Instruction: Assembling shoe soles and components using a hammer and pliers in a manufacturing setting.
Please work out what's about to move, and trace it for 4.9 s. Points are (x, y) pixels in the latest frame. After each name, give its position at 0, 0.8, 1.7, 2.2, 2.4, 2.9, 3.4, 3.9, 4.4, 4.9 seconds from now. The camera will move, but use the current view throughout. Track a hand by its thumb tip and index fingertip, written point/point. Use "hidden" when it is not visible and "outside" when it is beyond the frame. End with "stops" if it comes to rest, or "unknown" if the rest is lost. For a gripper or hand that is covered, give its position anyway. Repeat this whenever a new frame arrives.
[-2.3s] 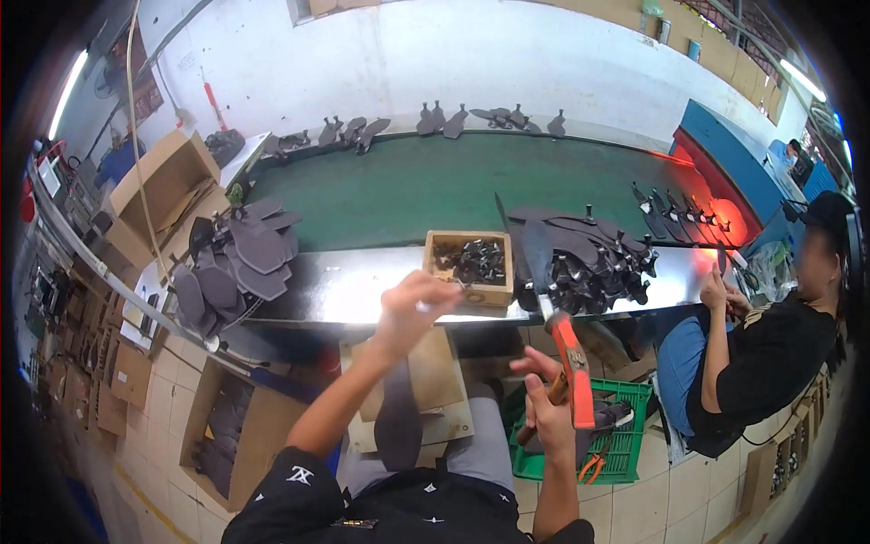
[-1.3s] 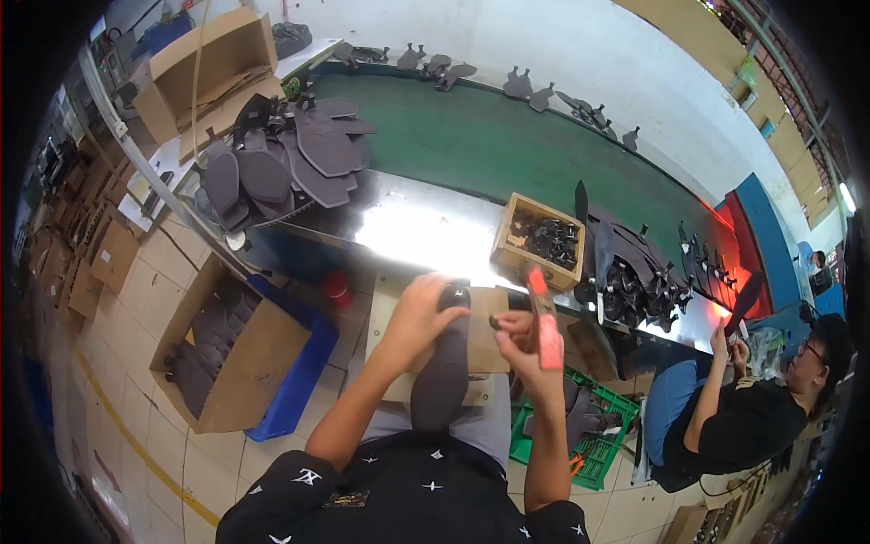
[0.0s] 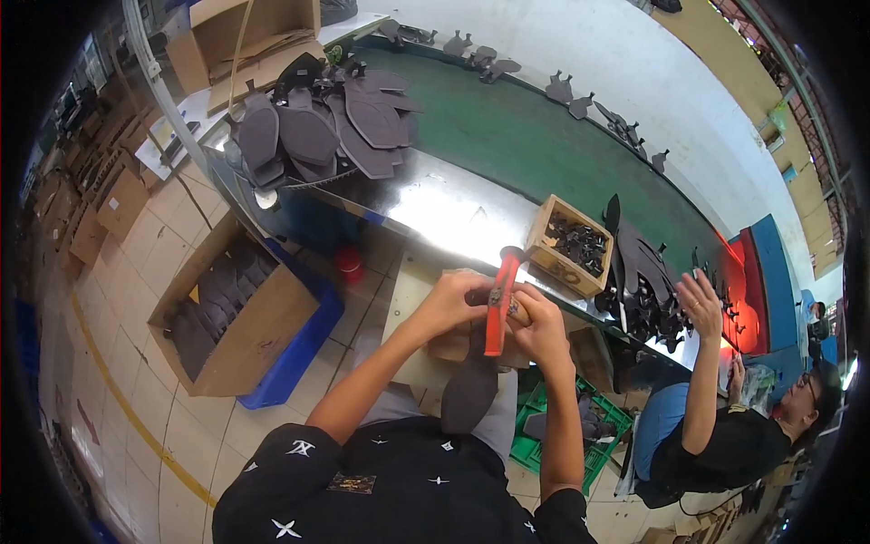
red-headed hammer with wooden handle: (503, 305) (529, 317) (558, 323) (494, 334) (499, 338) stops
dark grey heeled shoe sole: (474, 367) (473, 368) (475, 365) (472, 453) (467, 463) (476, 475) (485, 464) (445, 341) (257, 115) hidden
left hand: (491, 309)/(492, 288) (491, 308)/(492, 293) (486, 322)/(489, 296) (496, 422)/(469, 422) (500, 422)/(485, 436) (508, 438)/(507, 466) (519, 433)/(516, 453) (455, 315)/(453, 273) (287, 101)/(282, 89) (350, 111)/(350, 82)
right hand: (508, 316)/(508, 297) (524, 330)/(527, 320) (548, 330)/(555, 311) (494, 359)/(496, 326) (534, 399)/(484, 394) (551, 421)/(492, 426) (557, 414)/(505, 417) (605, 368)/(583, 356) (624, 373)/(602, 393) (673, 270)/(681, 270)

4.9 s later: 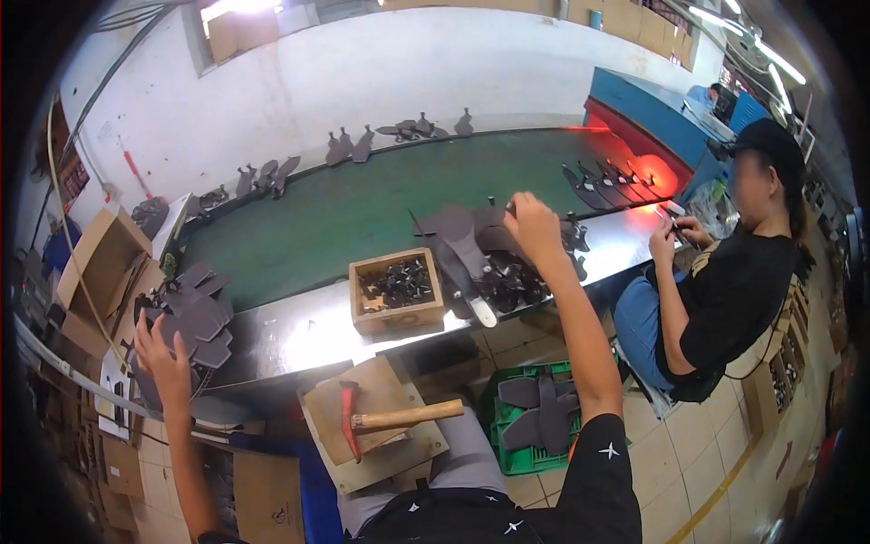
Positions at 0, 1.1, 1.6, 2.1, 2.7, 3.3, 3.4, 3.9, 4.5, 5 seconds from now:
red-headed hammer with wooden handle: (378, 420) (522, 422) (523, 427) (498, 382) (473, 418) (377, 354) (373, 357) (354, 390) (389, 398) (408, 404)
dark grey heeled shoe sole: (487, 224) (370, 436) (369, 427) (369, 427) (369, 427) (395, 432) (400, 435) (402, 442) stops
small black heel tip: hidden hidden hidden (424, 399) (417, 455) (363, 378) (363, 380) hidden hidden hidden
left hand: (171, 336)/(157, 317) (357, 370)/(331, 355) (375, 284)/(375, 282) (406, 409)/(420, 409) (406, 468)/(404, 464) (366, 389)/(359, 377) (370, 392)/(362, 380) (368, 399)/(356, 386) (367, 405)/(362, 391) (375, 412)/(330, 369)
right hand: (508, 218)/(517, 211) (504, 440)/(508, 428) (497, 444)/(495, 450) (464, 412)/(441, 381) (419, 455)/(431, 451) (373, 382)/(372, 373) (370, 383)/(369, 374) (373, 392)/(362, 383) (402, 427)/(396, 398) (414, 435)/(409, 402)

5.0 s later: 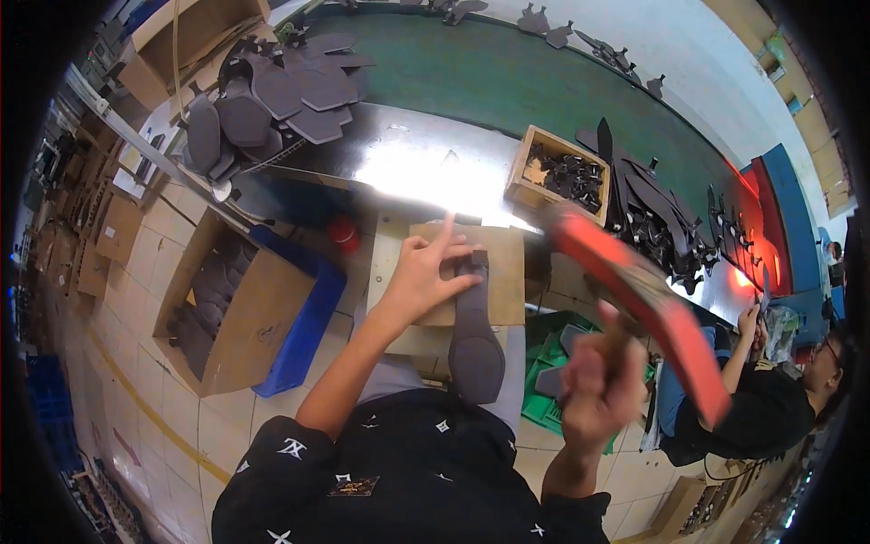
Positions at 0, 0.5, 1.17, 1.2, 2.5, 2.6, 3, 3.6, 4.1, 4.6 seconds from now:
red-headed hammer with wooden handle: (623, 320) (538, 290) (471, 298) stops
orange-handled pliers: hidden hidden hidden hidden hidden hidden hidden hidden (594, 416) (625, 435)
dark grey heeled shoe sole: (473, 333) (477, 333) (463, 449) (463, 454) (486, 509) (488, 505) (481, 507) (455, 493) (408, 403) (466, 435)
left hand: (479, 287)/(459, 213) (477, 282)/(479, 250) (470, 404)/(462, 403) (470, 408)/(462, 407) (476, 465)/(462, 447) (480, 459)/(463, 442) (483, 452)/(470, 437) (479, 453)/(458, 449) (473, 358)/(470, 373) (520, 391)/(506, 402)
right hand: (588, 351)/(596, 312) (548, 326)/(555, 295) (489, 344)/(487, 311) (483, 357)/(482, 324) (538, 457)/(498, 391) (524, 456)/(493, 403) (504, 435)/(493, 418) (586, 391)/(550, 410) (572, 415)/(585, 424) (614, 445)/(594, 446)

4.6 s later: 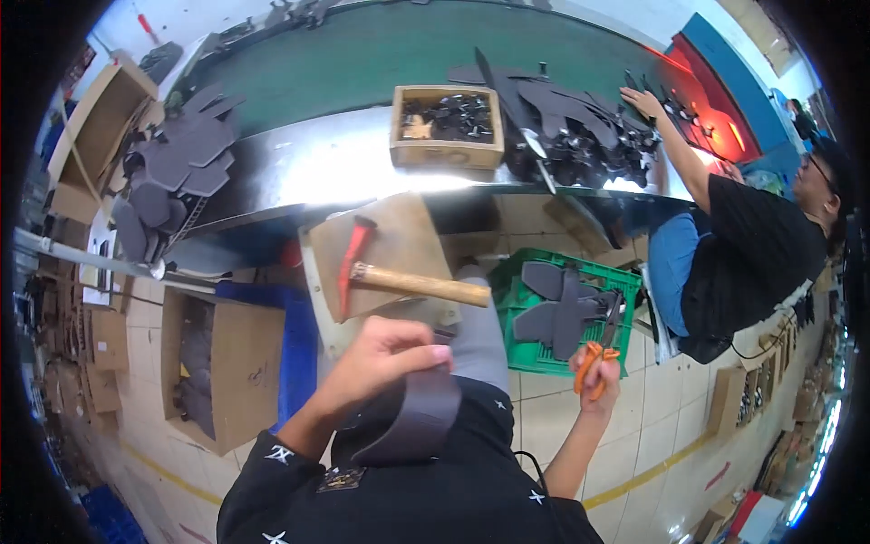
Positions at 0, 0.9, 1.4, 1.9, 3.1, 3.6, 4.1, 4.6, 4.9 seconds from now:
orange-handled pliers: (597, 362) (479, 355) (477, 360) (478, 366) (607, 347) (601, 353) (595, 359) stops
dark grey heeled shoe sole: (424, 412) (425, 425) (425, 426) (428, 426) (156, 189) (155, 201) hidden hidden hidden
dark grey heeled shoe sole: hidden hidden hidden hidden hidden hidden (484, 71) (164, 256) (307, 360)
left hand: (442, 353)/(437, 369) (415, 379)/(399, 378) (411, 380)/(397, 381) (411, 381)/(392, 385) (154, 150)/(138, 143) (133, 198)/(128, 184) (158, 283)/(156, 266) (170, 214)/(128, 172) (268, 299)/(260, 272)
right hand: (605, 371)/(586, 378) (514, 383)/(513, 370) (504, 388)/(502, 370) (494, 407)/(492, 381) (590, 348)/(602, 346) (612, 209)/(610, 205) (522, 55)/(534, 51) (224, 350)/(221, 338) (418, 309)/(419, 256)

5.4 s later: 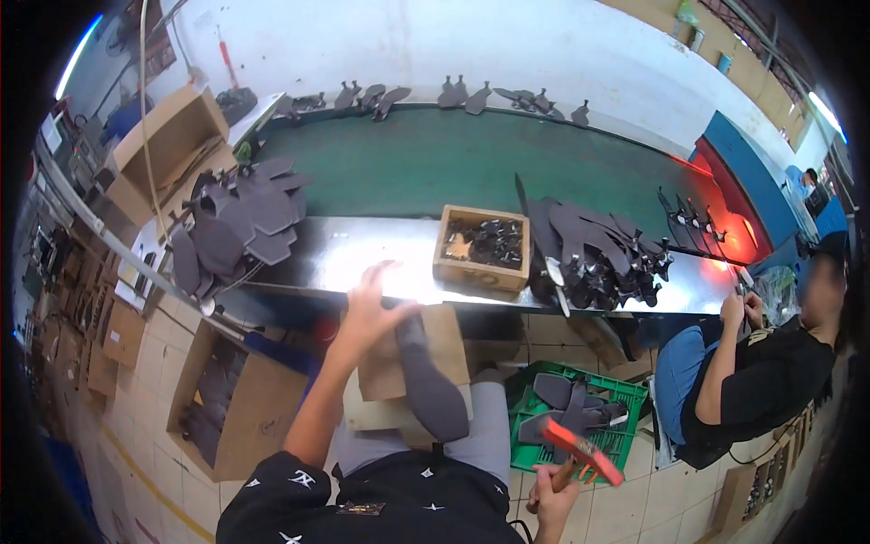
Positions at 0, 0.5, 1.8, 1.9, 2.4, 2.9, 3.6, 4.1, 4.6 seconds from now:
red-headed hammer with wooden handle: (572, 462) (554, 410) (460, 287) (452, 288) (435, 308) (443, 337) (497, 333) (417, 378) (418, 380)
dark grey heeled shoe sole: (424, 377) (423, 378) (433, 385) (434, 387) (429, 390) (434, 394) (433, 398) (422, 499) (413, 480)
left hand: (415, 301)/(402, 267) (448, 233)/(449, 230) (427, 324)/(423, 311) (428, 335)/(421, 321) (419, 334)/(417, 313) (421, 347)/(418, 317) (416, 351)/(420, 330) (412, 459)/(419, 468) (454, 446)/(444, 459)
right hand: (538, 471)/(536, 469) (528, 412)/(521, 409) (430, 323)/(434, 312) (427, 324)/(430, 313) (428, 335)/(426, 320) (449, 378)/(451, 339) (483, 378)/(489, 335) (449, 385)/(447, 363) (584, 459)/(604, 460)

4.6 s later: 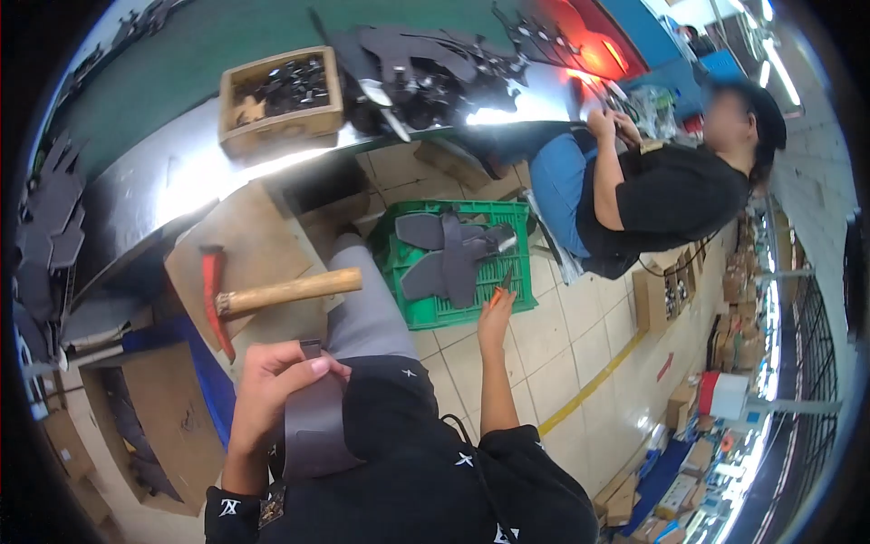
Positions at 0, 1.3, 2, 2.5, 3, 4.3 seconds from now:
orange-handled pliers: (504, 288) (363, 374) (360, 393) (504, 280) (497, 303) (503, 315)
dark grey heeled shoe sole: (315, 415) (340, 447) (337, 461) (335, 477) (150, 344) hidden
left hand: (326, 363)/(325, 383) (331, 401)/(320, 404) (324, 419)/(323, 416) (329, 429)/(311, 441) (75, 289)/(94, 274) (145, 353)/(77, 304)
right hand: (486, 296)/(508, 291) (459, 380)/(399, 379) (454, 403)/(430, 404) (515, 302)/(509, 281) (501, 296)/(507, 299) (186, 302)/(183, 216)

